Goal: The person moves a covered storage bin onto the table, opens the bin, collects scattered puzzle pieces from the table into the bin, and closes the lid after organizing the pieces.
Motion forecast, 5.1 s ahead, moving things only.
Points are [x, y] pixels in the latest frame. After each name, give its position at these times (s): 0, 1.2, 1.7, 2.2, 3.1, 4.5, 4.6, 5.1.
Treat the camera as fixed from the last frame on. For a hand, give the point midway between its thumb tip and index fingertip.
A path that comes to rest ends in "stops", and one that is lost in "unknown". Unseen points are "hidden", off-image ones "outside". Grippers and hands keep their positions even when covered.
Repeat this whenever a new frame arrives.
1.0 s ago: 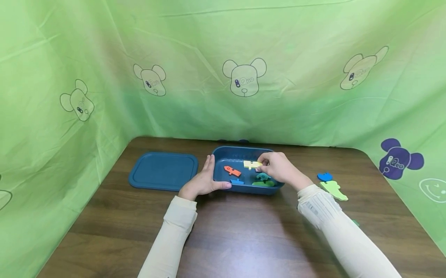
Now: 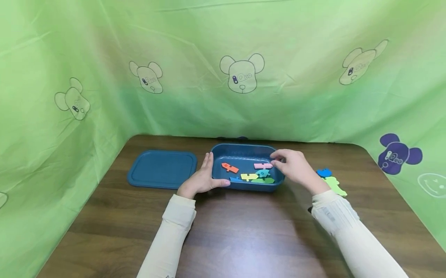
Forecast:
long dark green puzzle piece: hidden [340, 218] [350, 217] [354, 218] [354, 218] [338, 190] [334, 187] [312, 175]
right hand: [284, 160] [364, 221] [375, 220] [382, 222] [382, 224] [363, 194] [359, 192] [336, 180]

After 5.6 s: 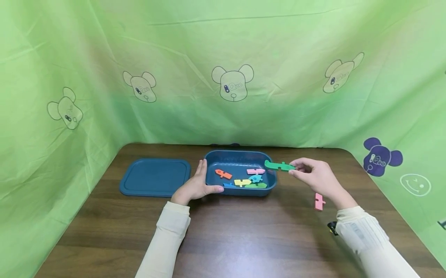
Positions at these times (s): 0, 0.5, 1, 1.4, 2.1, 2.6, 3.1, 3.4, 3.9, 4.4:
long dark green puzzle piece: [279, 166] [263, 160] [255, 156] [245, 151] [235, 151] [237, 156] [239, 164] [240, 169] [236, 168] [236, 168]
right hand: [301, 171] [285, 163] [274, 158] [265, 154] [255, 153] [256, 157] [257, 163] [257, 166] [266, 158] [312, 166]

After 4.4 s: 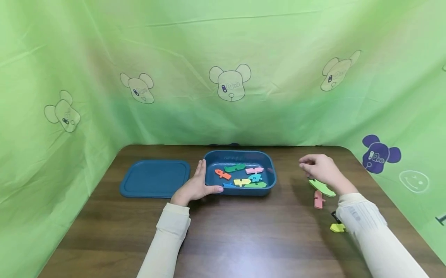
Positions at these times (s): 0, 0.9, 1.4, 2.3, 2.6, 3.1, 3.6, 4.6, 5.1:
pink puzzle piece: [318, 199] [318, 199] [306, 199] [304, 201] [303, 201] [299, 187] [295, 178] [277, 167] [266, 164]
right hand: [311, 165] [337, 207] [331, 201] [322, 205] [322, 204] [318, 191] [315, 181] [295, 170] [284, 166]

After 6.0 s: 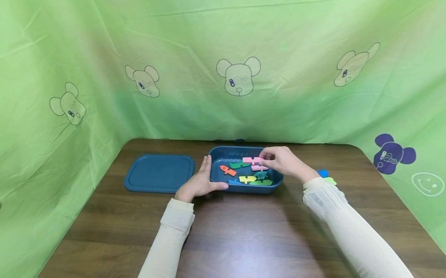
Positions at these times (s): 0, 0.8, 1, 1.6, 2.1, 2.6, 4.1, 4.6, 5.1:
pink puzzle piece: [253, 160] [246, 161] [246, 161] [247, 172] stops
yellow puzzle piece: [351, 232] [351, 232] [351, 232] [351, 232] [351, 232] [351, 232] [341, 219] [324, 208] [308, 196]
right hand: [271, 162] [264, 162] [264, 162] [272, 157] [317, 167] [353, 202] [362, 225] [344, 214] [329, 203]

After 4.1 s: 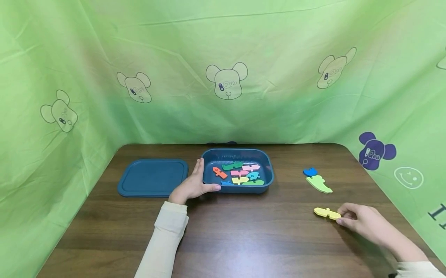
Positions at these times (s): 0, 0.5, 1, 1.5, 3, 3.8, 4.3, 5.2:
yellow puzzle piece: [328, 213] [311, 203] [295, 192] [282, 185] [256, 176] [238, 172] [226, 171] [213, 168]
right hand: [349, 219] [331, 209] [316, 198] [303, 191] [276, 180] [258, 176] [245, 174] [230, 173]

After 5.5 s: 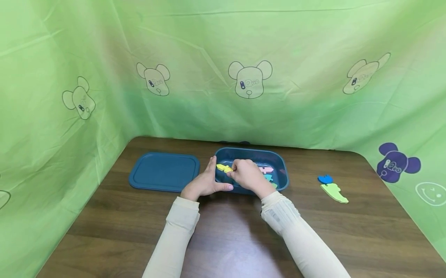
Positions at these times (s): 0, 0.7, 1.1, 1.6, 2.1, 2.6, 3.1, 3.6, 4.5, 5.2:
yellow puzzle piece: [224, 168] [230, 178] stops
curved light green puzzle piece: [334, 192] [334, 192] [334, 192] [334, 192] [334, 192] [336, 192] [335, 192] [331, 183] [302, 170] [278, 167]
right hand: [242, 174] [251, 165] [286, 162] [341, 173] [362, 200] [358, 203] [354, 203] [349, 194] [321, 181] [297, 177]

